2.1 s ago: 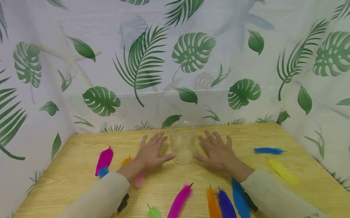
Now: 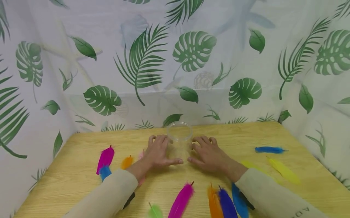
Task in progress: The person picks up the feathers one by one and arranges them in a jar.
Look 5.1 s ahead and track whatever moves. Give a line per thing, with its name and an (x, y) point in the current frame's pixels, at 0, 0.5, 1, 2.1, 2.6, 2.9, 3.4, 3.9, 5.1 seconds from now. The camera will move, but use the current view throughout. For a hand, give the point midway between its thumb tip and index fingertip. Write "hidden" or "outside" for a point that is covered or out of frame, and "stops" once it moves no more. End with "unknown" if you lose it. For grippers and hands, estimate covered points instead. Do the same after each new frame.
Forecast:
small blue feather: (270, 150) (270, 150) (270, 150) (270, 150) (270, 150) (270, 150) (270, 150) (270, 150) (257, 150)
right hand: (194, 150) (194, 151) (194, 150) (206, 146) (212, 144) (215, 144) (224, 142) (238, 141) (259, 149)

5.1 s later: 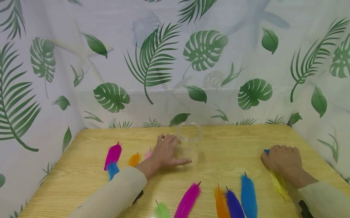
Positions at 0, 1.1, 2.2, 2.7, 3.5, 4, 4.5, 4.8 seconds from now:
small blue feather: (267, 152) hidden (257, 131) (256, 132) (247, 130) (240, 127) (231, 121) (226, 115)
right hand: (268, 152) (267, 153) (258, 137) (256, 133) (249, 124) (244, 120) (238, 114) (234, 109)

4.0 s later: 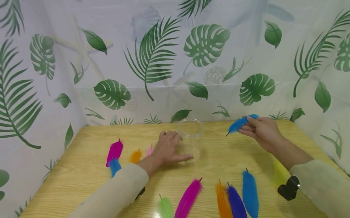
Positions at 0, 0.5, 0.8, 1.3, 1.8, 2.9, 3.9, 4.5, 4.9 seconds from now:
small blue feather: (242, 123) (233, 117) (227, 112) (213, 110) (190, 144) stops
right hand: (246, 116) (239, 110) (236, 106) (221, 104) (216, 107) (252, 104) (271, 124) (273, 137) (274, 139)

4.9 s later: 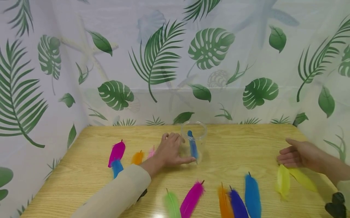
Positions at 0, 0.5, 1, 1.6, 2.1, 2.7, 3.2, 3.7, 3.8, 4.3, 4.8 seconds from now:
yellow feather: (283, 180) (286, 181) (281, 181) (267, 170) (261, 159) (255, 149) (246, 137) (233, 129) (229, 127) (217, 121) (210, 121)
right hand: (277, 143) (277, 150) (273, 160) (264, 149) (261, 138) (257, 131) (250, 121) (242, 113) (240, 112) (231, 107) (224, 106)

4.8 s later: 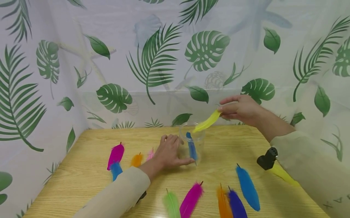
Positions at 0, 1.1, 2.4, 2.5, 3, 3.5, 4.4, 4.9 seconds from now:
yellow feather: (207, 122) (193, 150) stops
right hand: (221, 107) (227, 112) (259, 131) (260, 131) (263, 135) (269, 136) (276, 158) (278, 165)

